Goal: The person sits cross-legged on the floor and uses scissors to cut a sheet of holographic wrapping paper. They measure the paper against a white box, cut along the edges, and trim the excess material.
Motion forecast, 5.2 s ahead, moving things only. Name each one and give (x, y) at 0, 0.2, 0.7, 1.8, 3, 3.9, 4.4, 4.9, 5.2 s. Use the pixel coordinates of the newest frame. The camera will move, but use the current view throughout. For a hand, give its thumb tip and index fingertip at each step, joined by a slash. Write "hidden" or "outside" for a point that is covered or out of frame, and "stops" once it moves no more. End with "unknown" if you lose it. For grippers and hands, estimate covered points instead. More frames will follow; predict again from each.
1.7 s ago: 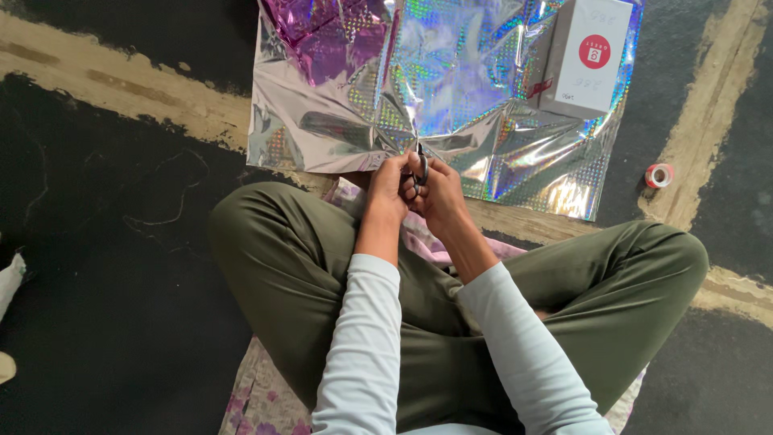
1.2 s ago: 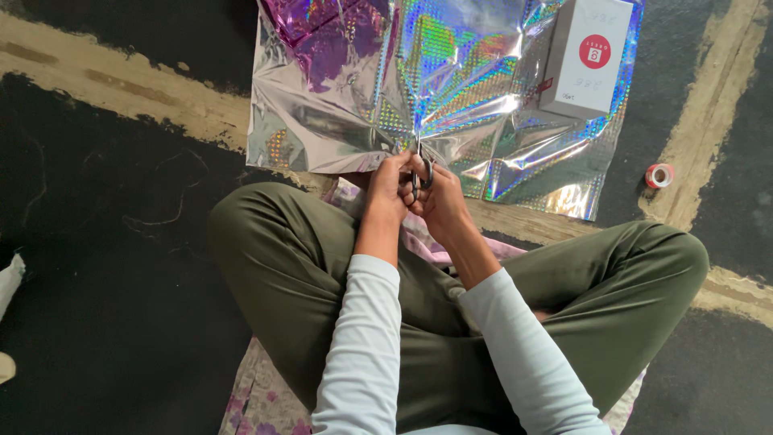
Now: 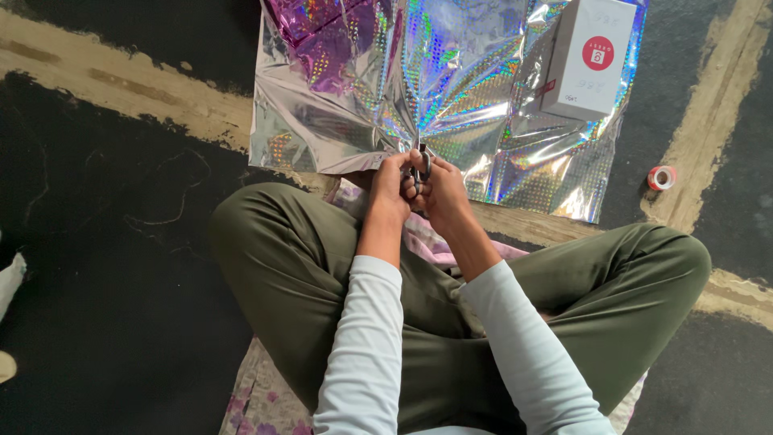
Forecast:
black-handled scissors: (423, 163) (422, 161) (420, 161) (419, 159) (418, 159) (424, 173) (424, 186) (417, 183) (417, 180)
left hand: (409, 150)/(407, 164) (410, 151)/(406, 164) (408, 151)/(404, 166) (409, 149)/(406, 163) (405, 149)/(405, 163) (403, 137)/(415, 158) (417, 177)/(400, 190) (405, 132)/(398, 129) (412, 129)/(394, 130)
right hand: (418, 151)/(417, 164) (417, 149)/(416, 163) (416, 149)/(414, 164) (415, 147)/(414, 162) (414, 147)/(413, 162) (421, 161)/(416, 171) (424, 174)/(423, 183) (417, 174)/(415, 181) (415, 170)/(411, 177)

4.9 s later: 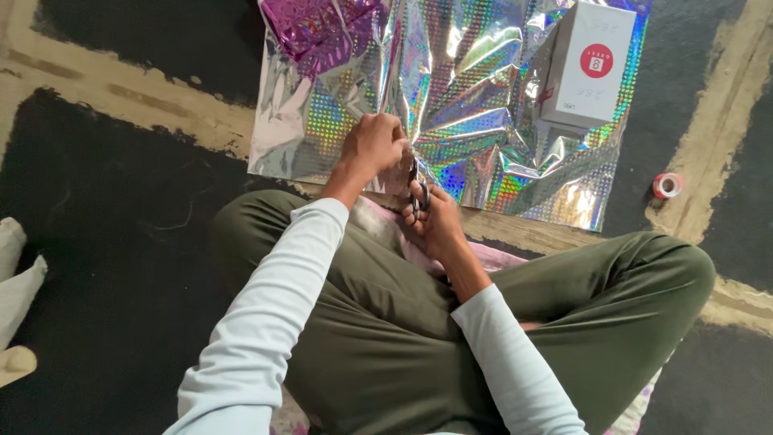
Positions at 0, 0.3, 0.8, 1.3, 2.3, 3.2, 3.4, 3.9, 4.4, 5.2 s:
black-handled scissors: (418, 192) (417, 189) (415, 187) (416, 191) (451, 206) (435, 207) (425, 204) (410, 195) (412, 189) (409, 181)
left hand: (404, 142)/(397, 140) (412, 139)/(394, 140) (411, 143)/(396, 142) (395, 139)/(393, 134) (389, 164)/(392, 156) (399, 155)/(404, 146) (403, 153)/(404, 147) (403, 151)/(402, 149) (402, 150)/(403, 146) (402, 148)/(402, 143)
right hand: (417, 183)/(416, 190) (415, 179)/(412, 186) (413, 177)/(410, 186) (412, 183)/(414, 189) (447, 186)/(434, 191) (433, 189)/(424, 196) (423, 187)/(416, 192) (406, 180)/(404, 189) (406, 173)/(404, 179) (401, 169)/(402, 178)

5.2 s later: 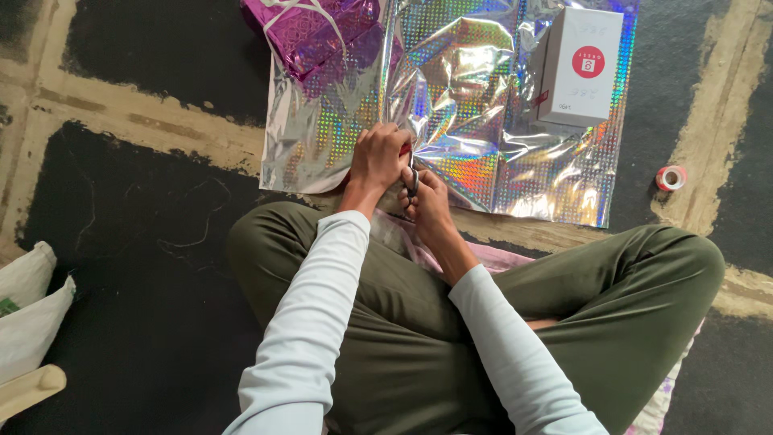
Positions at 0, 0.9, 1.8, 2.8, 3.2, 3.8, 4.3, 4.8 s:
black-handled scissors: (412, 176) (410, 175) (613, 149) (643, 135) stops
holographic wrapping paper sheet: (448, 97) (446, 95) (442, 73) (445, 84) stops
white box with red logo: (581, 66) (581, 66) (581, 66) (633, 41) (693, 35) (705, 55) stops
purple wrapped gift with white ribbon: (313, 28) (313, 28) (313, 28) (313, 28) (313, 28) (326, 18) (288, 7) (188, 28)
left hand: (406, 150)/(405, 145) (404, 148)/(403, 143) (408, 164)/(409, 152) (610, 106)/(591, 32) (633, 105)/(631, 42) (330, 85)/outside (299, 67)/outside (224, 68)/(144, 17)
right hand: (406, 170)/(408, 179) (405, 165)/(407, 173) (587, 149)/(608, 141) (627, 77)/(628, 78) (651, 79)/(688, 75) (420, 154)/(437, 100) (436, 143)/(443, 111) (435, 148)/(440, 118)

